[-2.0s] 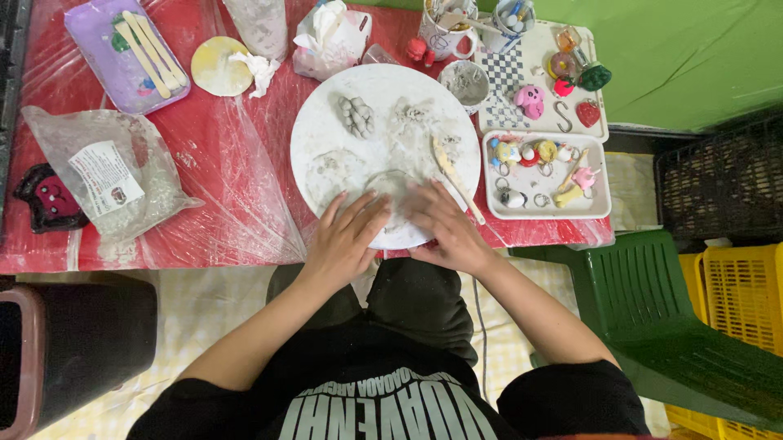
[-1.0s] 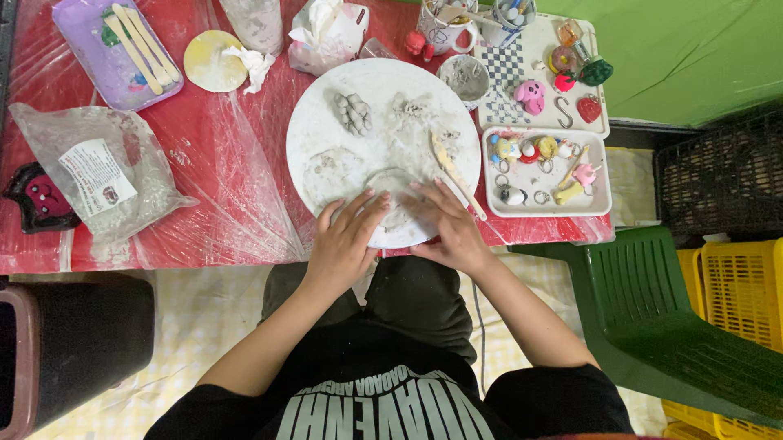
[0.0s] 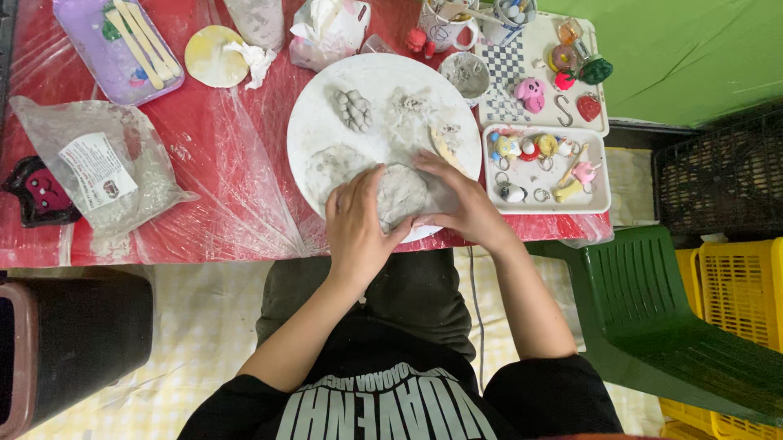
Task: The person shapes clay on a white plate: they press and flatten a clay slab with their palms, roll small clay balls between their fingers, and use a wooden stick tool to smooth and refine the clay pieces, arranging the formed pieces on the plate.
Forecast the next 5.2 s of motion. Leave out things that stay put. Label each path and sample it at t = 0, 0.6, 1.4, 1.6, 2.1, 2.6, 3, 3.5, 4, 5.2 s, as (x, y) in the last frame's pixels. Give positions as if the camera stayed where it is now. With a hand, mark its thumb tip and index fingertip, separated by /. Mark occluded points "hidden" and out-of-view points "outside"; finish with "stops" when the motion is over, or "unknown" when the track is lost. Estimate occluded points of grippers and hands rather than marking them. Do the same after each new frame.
wooden sculpting tool: (454, 160) (454, 160) (454, 160) (454, 160) (454, 160) (460, 154) (462, 237) (437, 231) (424, 242) (444, 237)
left hand: (408, 220)/(377, 168) (380, 220)/(381, 162) (372, 229)/(391, 154) (380, 240)/(396, 152) (387, 222)/(389, 160) (386, 220)/(394, 190) (389, 244)/(404, 197) (388, 259)/(406, 204) (386, 255)/(405, 203) (387, 249)/(407, 202)
right hand: (420, 224)/(419, 164) (416, 221)/(414, 162) (407, 231)/(400, 160) (400, 235)/(392, 166) (459, 191)/(474, 159) (475, 177)/(484, 165) (472, 247)/(468, 238) (442, 244)/(446, 233) (433, 248)/(439, 236) (452, 244)/(455, 233)

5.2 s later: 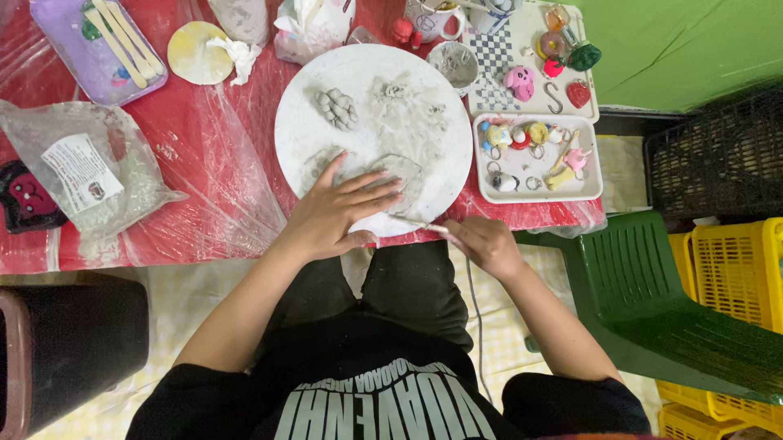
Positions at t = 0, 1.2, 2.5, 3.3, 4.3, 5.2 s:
wooden sculpting tool: (437, 229) (426, 233) (413, 226) (431, 209) (438, 187) (482, 127)
left hand: (381, 243)/(400, 195) (389, 229)/(401, 182) (382, 213)/(380, 140) (395, 215)/(396, 160) (364, 238)/(375, 149) (363, 244)/(381, 172)
right hand: (447, 236)/(449, 225) (434, 239)/(437, 228) (420, 234)/(428, 230) (432, 215)/(444, 213) (452, 191)/(443, 179) (496, 132)/(497, 122)

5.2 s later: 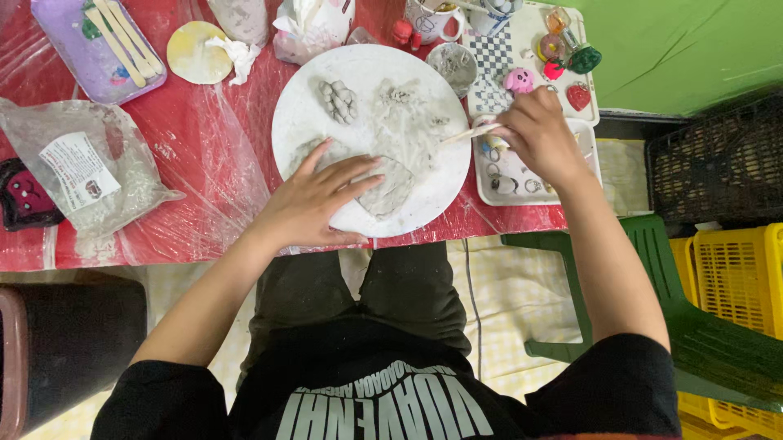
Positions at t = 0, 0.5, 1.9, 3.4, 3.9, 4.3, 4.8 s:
wooden sculpting tool: (482, 130) (496, 163) (452, 165) (484, 156) (451, 144) (488, 154) (509, 168)
left hand: (362, 246)/(380, 173) (410, 245)/(412, 185) (403, 226)/(380, 148) (408, 210)/(385, 139) (406, 224)/(395, 150) (411, 219)/(415, 176) (414, 216)/(415, 172)
right hand: (496, 134)/(497, 124) (499, 183)/(496, 177) (442, 171)/(438, 170) (469, 154)/(465, 158) (445, 138)/(445, 136) (481, 146)/(473, 152) (511, 161)/(490, 164)

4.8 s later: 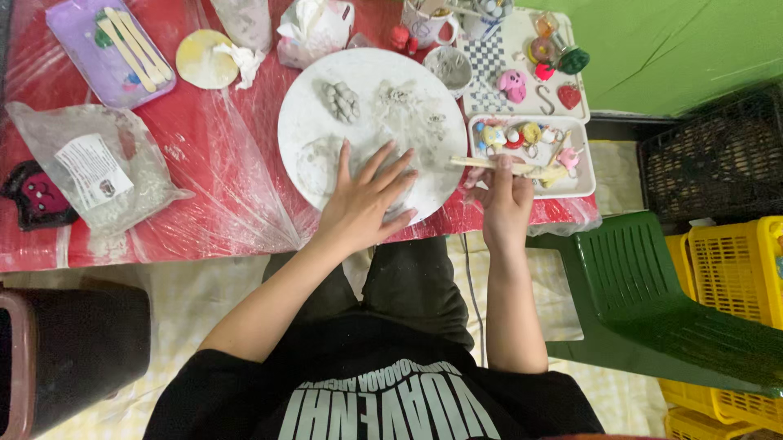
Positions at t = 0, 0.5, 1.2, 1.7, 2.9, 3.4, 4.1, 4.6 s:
wooden sculpting tool: (504, 166) (493, 181) (438, 140) (442, 170) (421, 219) (432, 231) (430, 211) (467, 188)
left hand: (414, 215)/(413, 172) (403, 192)/(380, 129) (381, 213)/(361, 139) (376, 209)/(371, 150) (360, 211)/(320, 178) (365, 210)/(327, 174) (369, 213)/(345, 173) (384, 225)/(382, 193)
right hand: (506, 159)/(486, 163) (488, 179)/(475, 186) (429, 145)/(424, 156) (431, 169)/(428, 169) (408, 224)/(402, 213) (428, 240)/(418, 227) (424, 208)/(423, 204) (466, 185)/(459, 178)

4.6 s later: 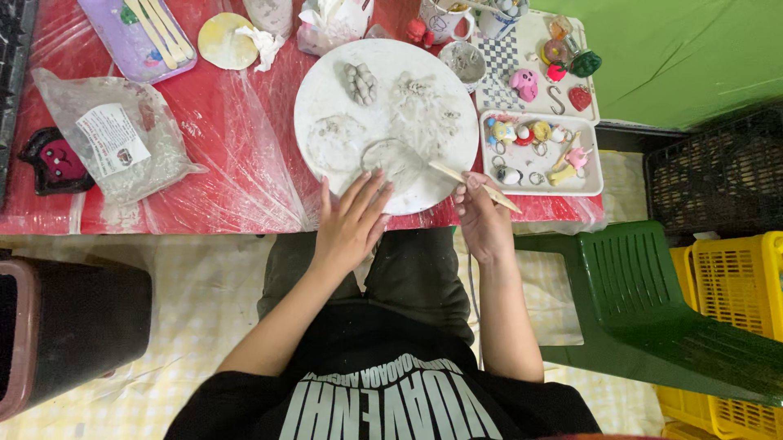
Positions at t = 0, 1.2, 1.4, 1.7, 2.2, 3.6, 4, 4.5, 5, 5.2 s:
wooden sculpting tool: (473, 185) (404, 123) (410, 125) (425, 120) (437, 122) (442, 132) (455, 139) (503, 140) (456, 135) (456, 135)
left hand: (389, 217)/(390, 185) (386, 199)/(337, 156) (388, 200)/(337, 154) (389, 201)/(342, 155) (399, 204)/(372, 119) (401, 201)/(374, 125) (402, 195)/(389, 149) (402, 213)/(392, 148) (370, 198)/(387, 163) (363, 199)/(385, 164)
right hand: (473, 182)/(466, 175) (394, 118)/(397, 128) (397, 120)/(397, 128) (412, 115)/(408, 121) (422, 112)/(421, 121) (421, 131)/(420, 134) (448, 127)/(445, 132) (494, 121)/(485, 138) (406, 215)/(406, 179) (401, 215)/(396, 183)

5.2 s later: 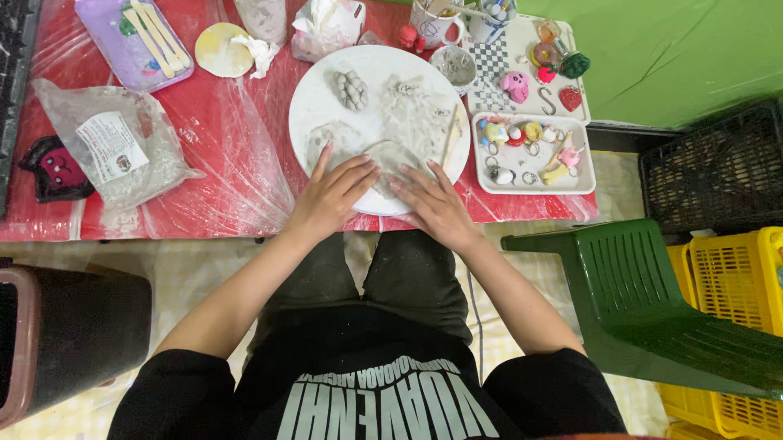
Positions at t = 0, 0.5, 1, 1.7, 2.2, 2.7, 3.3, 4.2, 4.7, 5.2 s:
left hand: (360, 202)/(381, 168) (360, 200)/(375, 157) (365, 203)/(377, 163) (380, 215)/(378, 161) (384, 205)/(358, 132) (375, 191)/(355, 118) (373, 206)/(340, 160) (363, 168)/(359, 119) (358, 167)/(350, 115) (354, 166)/(344, 110)
right hand: (398, 217)/(392, 186) (393, 218)/(383, 186) (395, 219)/(392, 178) (396, 222)/(394, 184) (389, 226)/(380, 176) (377, 218)/(379, 166) (383, 200)/(388, 162) (408, 188)/(414, 176) (405, 201)/(407, 183) (404, 193)/(408, 179)

